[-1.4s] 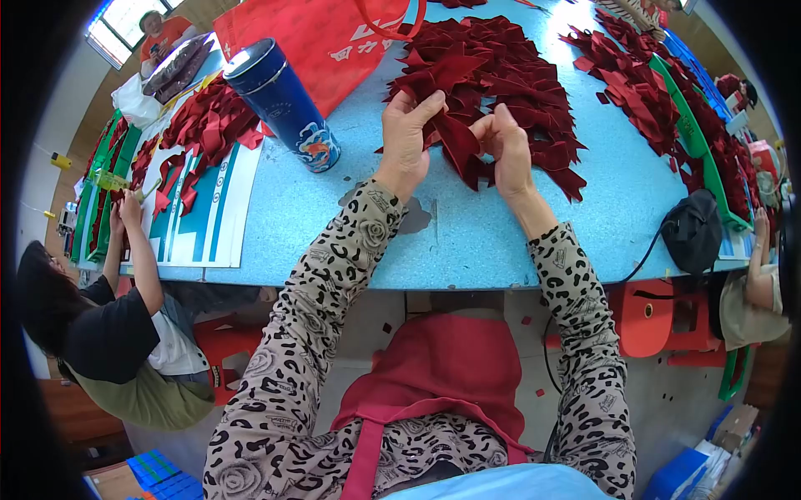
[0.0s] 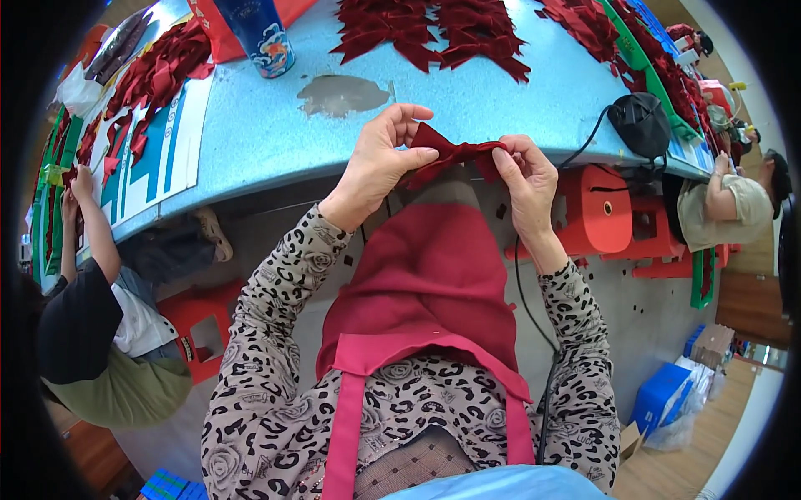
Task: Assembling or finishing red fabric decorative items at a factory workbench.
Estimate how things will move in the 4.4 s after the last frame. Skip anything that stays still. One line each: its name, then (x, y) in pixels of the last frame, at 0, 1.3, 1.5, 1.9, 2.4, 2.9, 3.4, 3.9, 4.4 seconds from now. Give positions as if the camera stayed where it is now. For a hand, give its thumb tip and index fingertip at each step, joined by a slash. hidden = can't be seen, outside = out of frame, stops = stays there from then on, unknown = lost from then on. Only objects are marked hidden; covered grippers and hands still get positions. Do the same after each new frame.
dark red ribbon bow: (459, 151) (459, 233) (460, 235) (454, 238) (452, 229) (450, 222) (452, 221) stops
left hand: (441, 151)/(437, 131) (452, 240)/(448, 231) (449, 242)/(447, 234) (442, 245)/(445, 244) (445, 229)/(449, 224) (442, 221)/(441, 216) (447, 226)/(440, 223) (453, 225)/(450, 217) (452, 226)/(451, 213)
right hand: (501, 153)/(500, 149) (470, 240)/(471, 229) (469, 245)/(470, 236) (460, 244)/(464, 234) (457, 238)/(456, 231) (478, 228)/(471, 221) (483, 223)/(481, 214) (488, 228)/(488, 221) (477, 235)/(482, 226)

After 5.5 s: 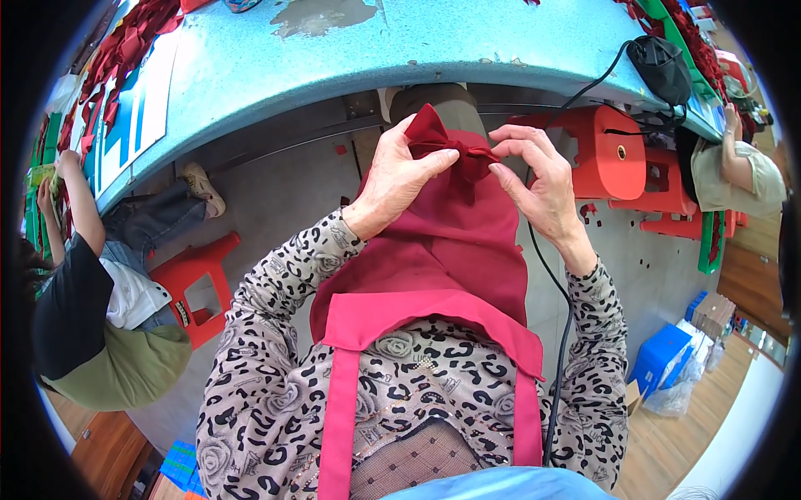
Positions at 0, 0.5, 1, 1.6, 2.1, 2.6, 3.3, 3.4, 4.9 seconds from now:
dark red ribbon bow: (461, 150) (451, 139) (457, 140) (476, 150) (483, 161) (487, 170) (494, 179) (493, 180) (484, 153)
left hand: (455, 154)/(452, 134) (445, 139)/(442, 135) (450, 139)/(450, 142) (473, 152)/(470, 151) (478, 159)/(476, 157) (484, 168)/(479, 164) (488, 179)/(484, 169) (488, 180)/(484, 170) (473, 147)/(484, 147)
right hand: (498, 166)/(505, 156) (499, 170)/(510, 151) (483, 163)/(500, 134) (503, 154)/(511, 142) (506, 159)/(508, 153) (513, 162)/(512, 154) (506, 175)/(514, 156) (506, 175)/(513, 156) (504, 138)/(500, 148)

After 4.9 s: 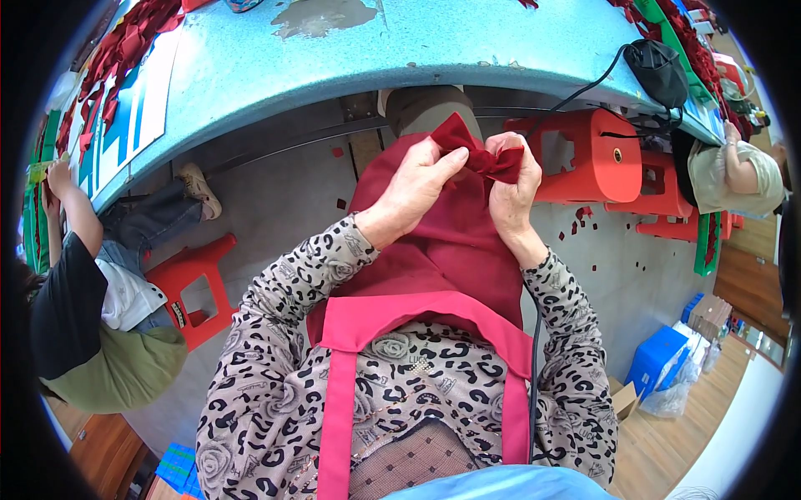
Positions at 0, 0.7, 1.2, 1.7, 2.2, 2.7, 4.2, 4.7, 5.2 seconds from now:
dark red ribbon bow: (478, 159) (482, 151) (479, 143) (482, 153) (492, 154) (494, 166) (486, 160) (485, 159) (479, 165)
left hand: (467, 152)/(478, 153) (453, 135)/(469, 132) (439, 131)/(452, 121) (447, 137)/(452, 127) (466, 144)/(475, 129) (476, 153)/(485, 141) (465, 139)/(480, 132) (473, 138)/(478, 136) (466, 140)/(467, 142)
right hand: (498, 144)/(493, 154) (506, 133)/(496, 141) (515, 125)/(493, 139) (514, 133)/(504, 142) (516, 134)/(511, 140) (520, 134)/(507, 146) (502, 138)/(505, 136) (497, 142)/(495, 148) (498, 149)/(496, 160)

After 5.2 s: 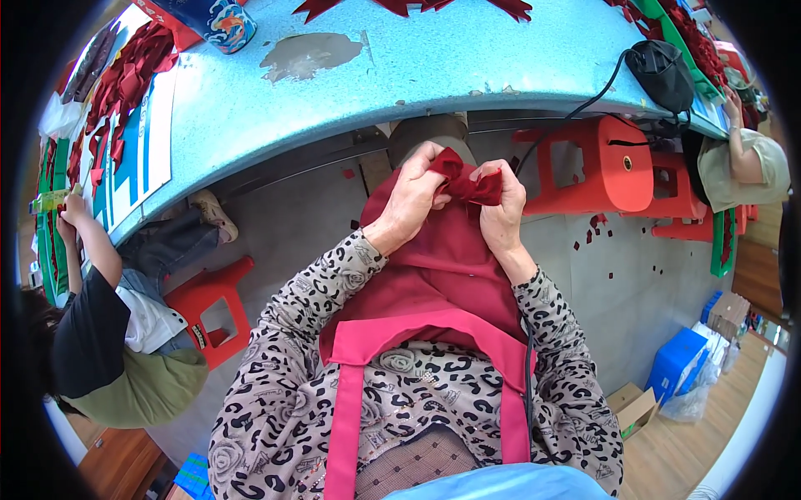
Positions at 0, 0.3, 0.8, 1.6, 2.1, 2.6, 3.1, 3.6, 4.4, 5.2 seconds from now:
dark red ribbon bow: (464, 186) (465, 193) (463, 201) (459, 203) (457, 190) (452, 191) (453, 188) (456, 166) (446, 146) (445, 158)
left hand: (450, 165)/(452, 166) (452, 180)/(451, 171) (454, 178)/(449, 176) (457, 185)/(457, 195) (444, 167)/(448, 181) (442, 170)/(446, 178) (439, 169)/(442, 177) (438, 149)/(439, 151) (427, 133)/(432, 132) (421, 137)/(428, 147)
right hand: (480, 170)/(480, 180) (479, 175)/(481, 183) (468, 189)/(478, 190) (469, 189)/(470, 191) (472, 182)/(469, 189) (474, 178)/(467, 187) (471, 174)/(467, 185) (476, 154)/(472, 165) (469, 141)/(466, 144) (471, 153)/(465, 158)

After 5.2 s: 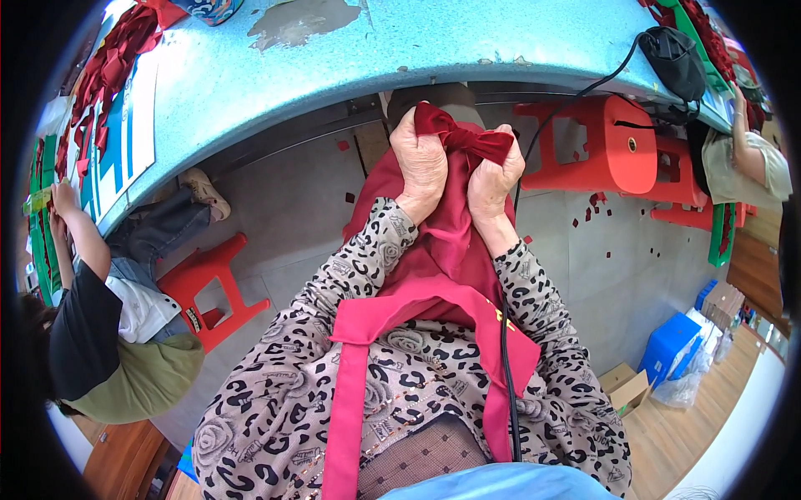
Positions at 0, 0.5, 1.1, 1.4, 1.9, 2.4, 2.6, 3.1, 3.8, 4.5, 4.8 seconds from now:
dark red ribbon bow: (462, 137) (469, 152) (472, 149) (466, 143) (466, 146) (472, 148) (512, 134) (642, 20) hidden hidden hidden
left hand: (433, 111)/(442, 123) (447, 123)/(454, 136) (458, 130)/(462, 138) (450, 129)/(452, 126) (443, 125)/(444, 122) (446, 124)/(451, 121) (456, 132)/(459, 124) (654, 104)/(634, 67) unknown
right hand: (491, 133)/(485, 138) (489, 137)/(485, 145) (487, 137)/(482, 141) (484, 138)/(484, 138) (489, 137)/(488, 139) (502, 130)/(494, 136) (552, 121)/(542, 126) (694, 46)/(697, 44) unknown

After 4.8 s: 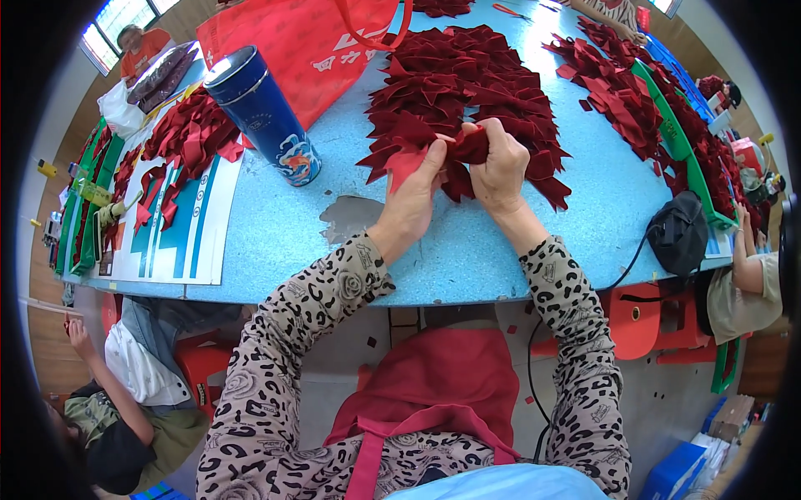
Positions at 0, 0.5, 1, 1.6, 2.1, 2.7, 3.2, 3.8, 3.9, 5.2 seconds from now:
dark red ribbon bow: (447, 146) (446, 144) (439, 152) (441, 152) (439, 152) (436, 150) (433, 155) (429, 155) (428, 155) (423, 164)
left hand: (443, 144)/(455, 143) (431, 134)/(445, 131) (429, 134)/(442, 137) (433, 134)/(437, 137) (445, 150)/(438, 145) (440, 142)/(437, 145) (435, 146)/(433, 144) (417, 140)/(436, 141) (416, 140)/(432, 140) (410, 150)/(411, 155)
right hand: (467, 129)/(478, 132) (455, 148)/(468, 124) (451, 157)/(465, 144) (449, 166)/(456, 150) (442, 172)/(449, 156) (439, 172)/(446, 163) (434, 173)/(445, 165) (450, 158)/(448, 163) (449, 157)/(449, 160) (433, 179)/(436, 163)

